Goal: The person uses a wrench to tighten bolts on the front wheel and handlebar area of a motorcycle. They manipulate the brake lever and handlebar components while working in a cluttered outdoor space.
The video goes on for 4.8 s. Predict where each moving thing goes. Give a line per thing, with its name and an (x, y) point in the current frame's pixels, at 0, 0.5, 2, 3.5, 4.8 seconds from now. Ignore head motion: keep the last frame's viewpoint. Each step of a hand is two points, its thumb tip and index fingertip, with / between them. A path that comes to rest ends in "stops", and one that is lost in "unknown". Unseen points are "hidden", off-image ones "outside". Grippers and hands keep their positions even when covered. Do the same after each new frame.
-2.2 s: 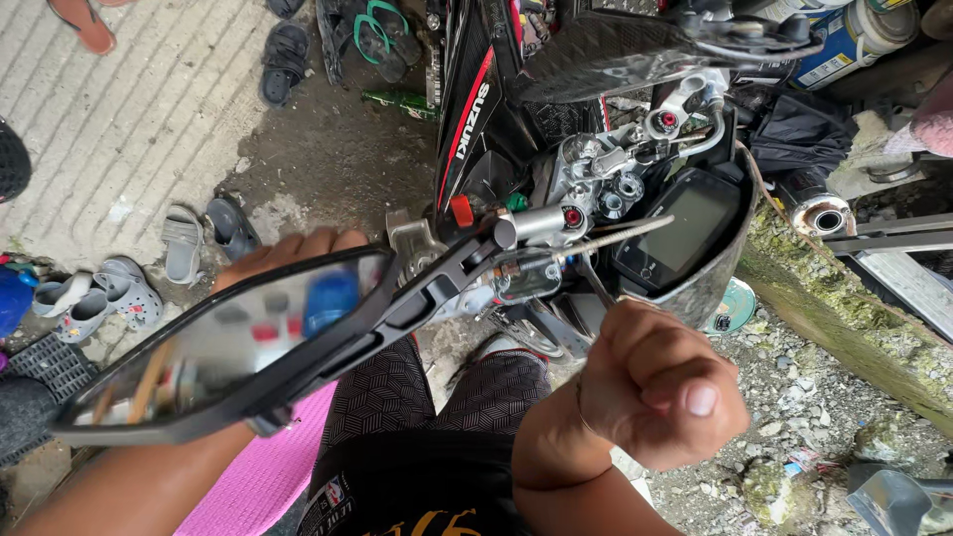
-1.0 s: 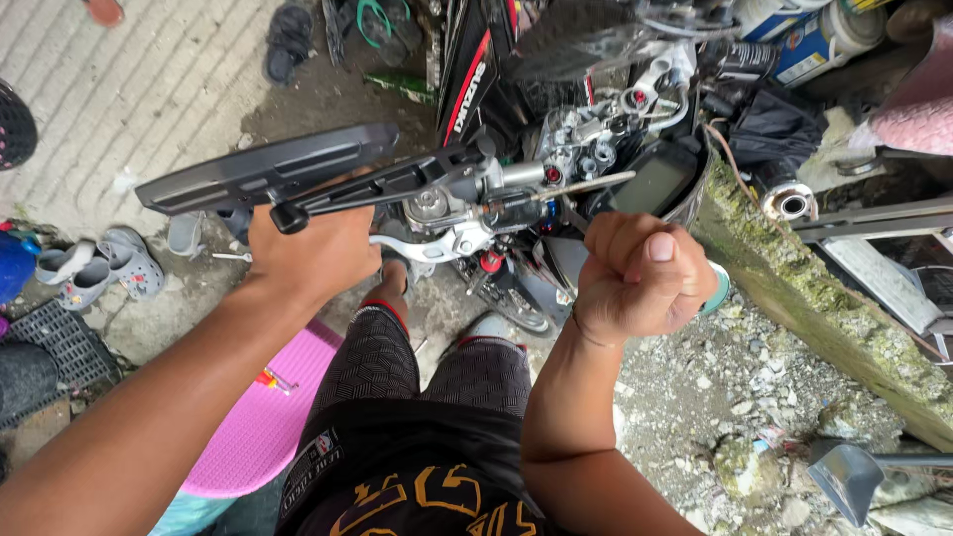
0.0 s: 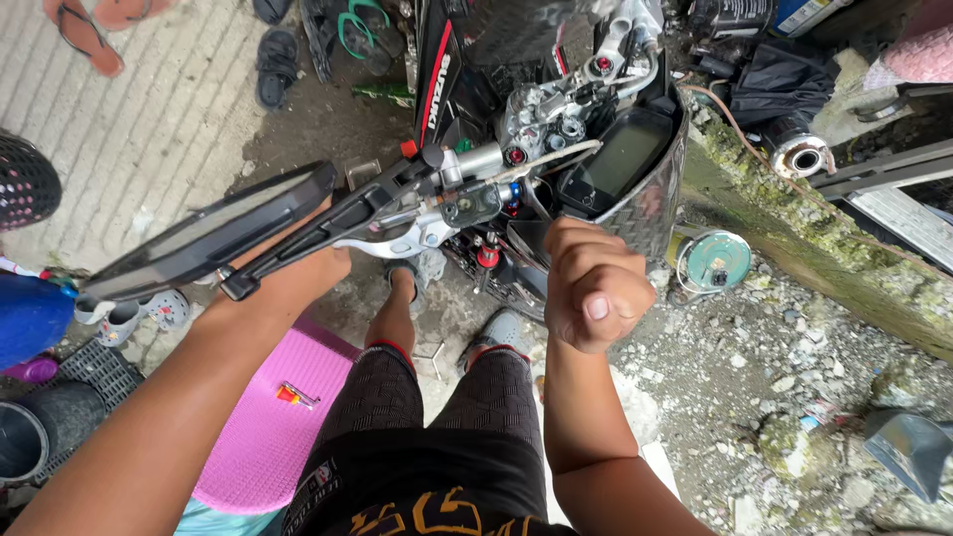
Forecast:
motorcycle handlebar with mirrors and brake lever: (554, 119) (563, 119) (567, 121) (523, 141) (512, 146)
left hand: (334, 233)/(326, 201) (334, 237)/(324, 200) (313, 237)/(315, 214) (327, 238)/(337, 205) (339, 268)/(329, 185)
right hand: (592, 303)/(587, 305) (606, 309)/(594, 308) (612, 311)/(604, 309) (581, 160)/(569, 222) (640, 351)/(632, 386)

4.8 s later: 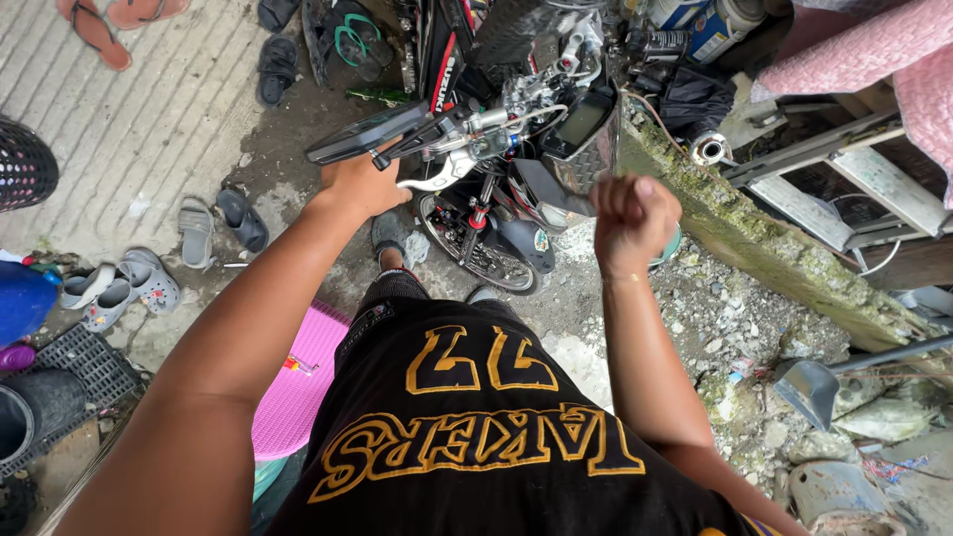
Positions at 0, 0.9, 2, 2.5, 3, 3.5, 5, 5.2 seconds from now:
silver open-end wrench: hidden hidden (524, 142) (523, 155) (523, 171) (514, 169) (498, 167) (495, 175)
motorcycle handlebar with mirrors and brake lever: (536, 97) (533, 98) (536, 97) (521, 85) (495, 81) (508, 105) (510, 88) (509, 96)
left hand: (404, 194)/(398, 129) (425, 205)/(403, 135) (422, 205)/(401, 133) (411, 200)/(400, 138) (410, 173)/(380, 165) (396, 190)/(385, 178) (390, 182)/(384, 168) (397, 189)/(385, 169)
right hand: (643, 183)/(635, 220) (573, 76)/(570, 117) (590, 154)/(558, 192) (546, 168)/(538, 186) (528, 180)/(538, 200) (513, 176)/(524, 201) (484, 182)/(503, 157) (487, 184)/(499, 164)

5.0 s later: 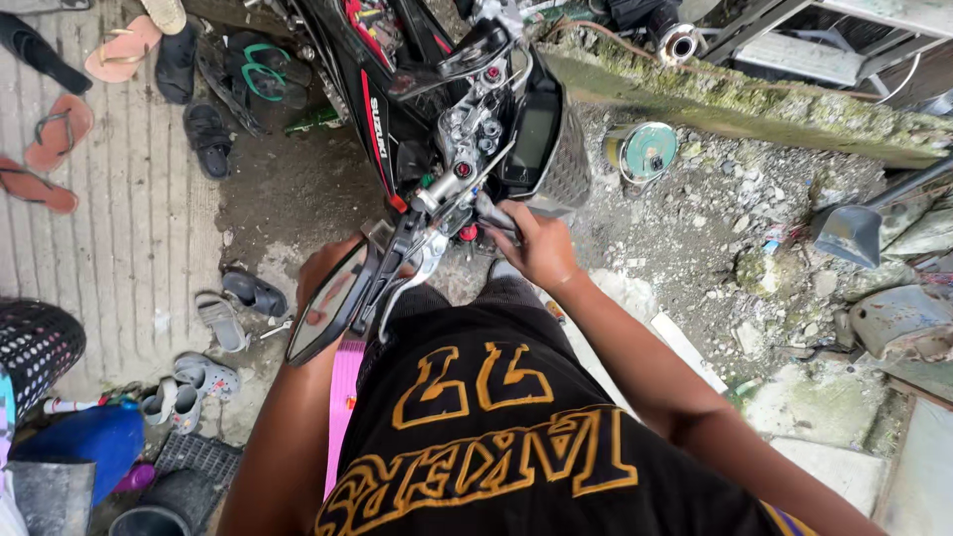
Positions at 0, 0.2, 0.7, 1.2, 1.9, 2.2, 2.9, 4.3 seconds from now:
silver open-end wrench: (496, 217) (495, 224) (504, 223) (509, 222) (540, 221) (524, 210) (521, 206) (488, 242)
motorcycle handlebar with mirrors and brake lever: (476, 127) (479, 137) (490, 131) (489, 143) (476, 145) (483, 147) (478, 140) (478, 134)
left hand: (397, 280)/(384, 261) (406, 285)/(386, 264) (404, 286)/(379, 263) (410, 292)/(372, 260) (393, 304)/(379, 267) (407, 305)/(397, 288) (396, 299)/(387, 284) (412, 291)/(401, 270)
right hand: (487, 238)/(497, 206) (490, 235)/(495, 211) (500, 235)/(509, 214) (518, 236)/(504, 223) (531, 251)/(546, 202) (523, 220)/(524, 203) (523, 215)/(519, 197) (505, 232)/(483, 193)

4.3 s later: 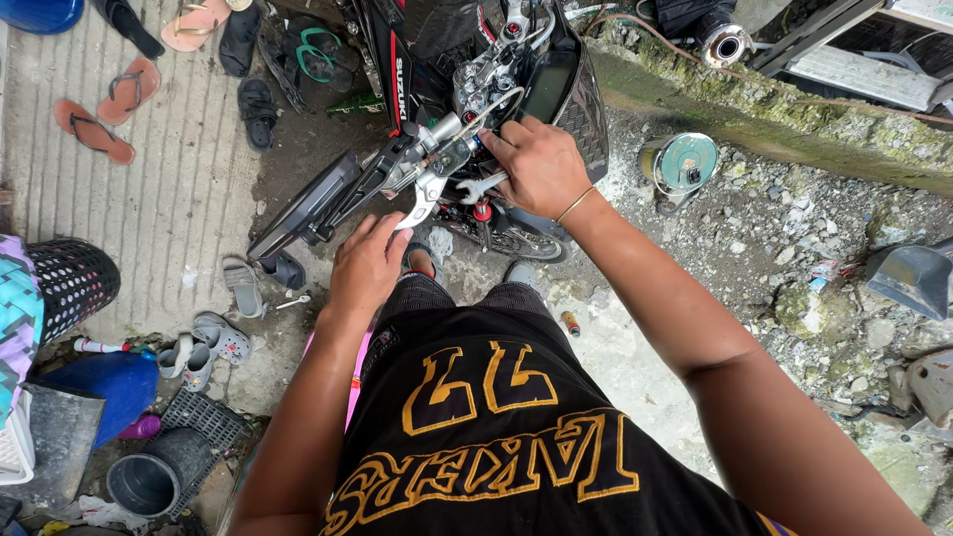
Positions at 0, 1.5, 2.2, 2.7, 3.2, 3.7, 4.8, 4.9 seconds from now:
silver open-end wrench: (485, 185) (617, 202) (598, 186) (597, 187) (601, 192) (504, 202) (501, 141) (500, 139)
left hand: (406, 229)/(399, 211) (414, 280)/(418, 278) (500, 166)/(497, 198) (501, 165)/(498, 202) (508, 175)/(491, 206) (487, 230)/(481, 225) (372, 235)/(342, 182) (374, 235)/(342, 182)
right hand: (504, 176)/(485, 131) (608, 181)/(600, 168) (590, 177)/(580, 165) (591, 180)/(580, 167) (622, 173)/(610, 170) (513, 212)/(501, 161) (518, 144)/(520, 145) (519, 141)/(522, 143)

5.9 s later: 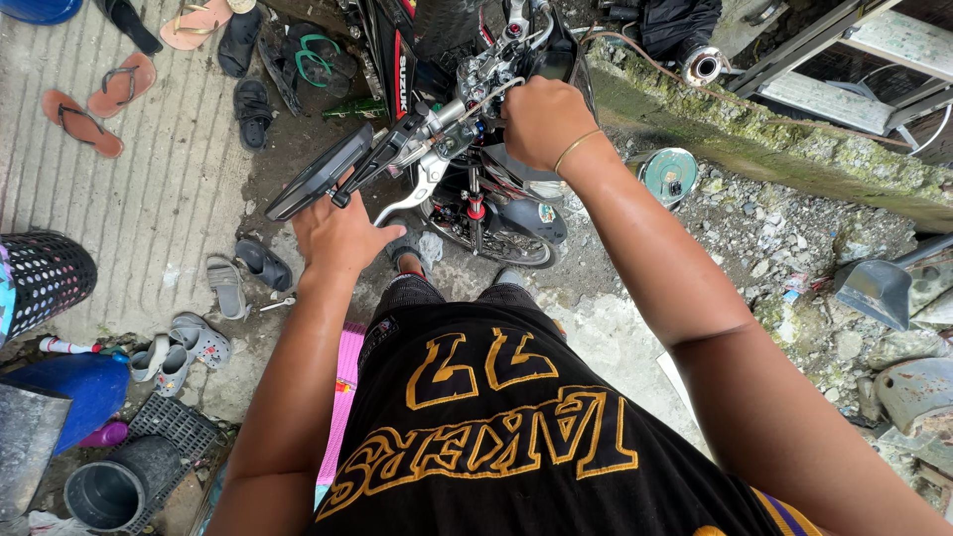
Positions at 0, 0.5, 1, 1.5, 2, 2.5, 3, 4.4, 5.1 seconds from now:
left hand: (399, 232)/(344, 166) (398, 226)/(352, 169) (390, 219)/(352, 166) (397, 228)/(353, 166) (397, 229)/(347, 165) (396, 232)/(344, 152) (404, 231)/(350, 166) (420, 187)/(440, 107) (438, 176)/(397, 128)
right hand: (517, 126)/(514, 122) (509, 98)/(512, 90) (539, 132)/(530, 120) (524, 164)/(514, 139) (526, 169)/(512, 131) (526, 170)/(512, 125) (523, 169)/(512, 127) (521, 171)/(523, 141) (515, 162)/(524, 166)

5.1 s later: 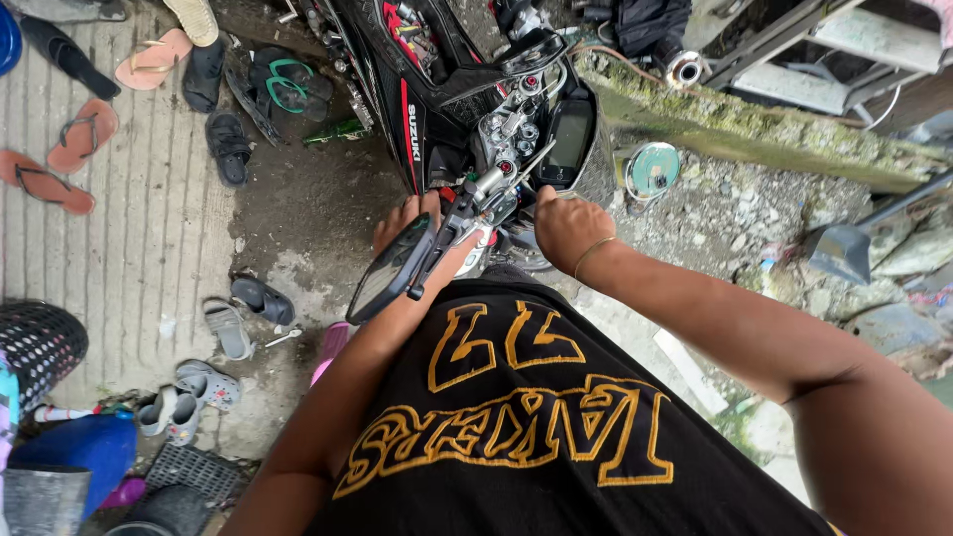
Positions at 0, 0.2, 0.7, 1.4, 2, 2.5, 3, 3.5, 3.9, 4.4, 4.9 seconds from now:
silver open-end wrench: (532, 188) (532, 178) (533, 172) (553, 181) (592, 278) (585, 287) (575, 293) (549, 264) (555, 257) (540, 288) (532, 239)
motorcycle handlebar with mirrors and brake lever: (514, 130) (513, 125) (514, 123) (522, 140) (520, 134) (526, 139) (530, 137) (526, 135) (528, 144) (527, 126) (538, 108)
left hand: (480, 240)/(430, 195) (478, 228)/(431, 194) (476, 222)/(431, 186) (474, 265)/(405, 201) (414, 268)/(386, 216) (431, 284)/(397, 219) (430, 277)/(399, 218) (431, 281)/(394, 211) (438, 290)/(395, 211) (401, 173)/(403, 175) (501, 164)/(501, 175)
right hand: (550, 213)/(558, 214) (549, 205)/(557, 204) (562, 213)/(558, 185) (580, 208)/(582, 215) (601, 296)/(597, 293) (591, 304)/(588, 302) (582, 308)/(581, 306) (563, 274)/(572, 271) (568, 272)/(576, 273) (531, 291)/(538, 294) (516, 225)/(504, 246)

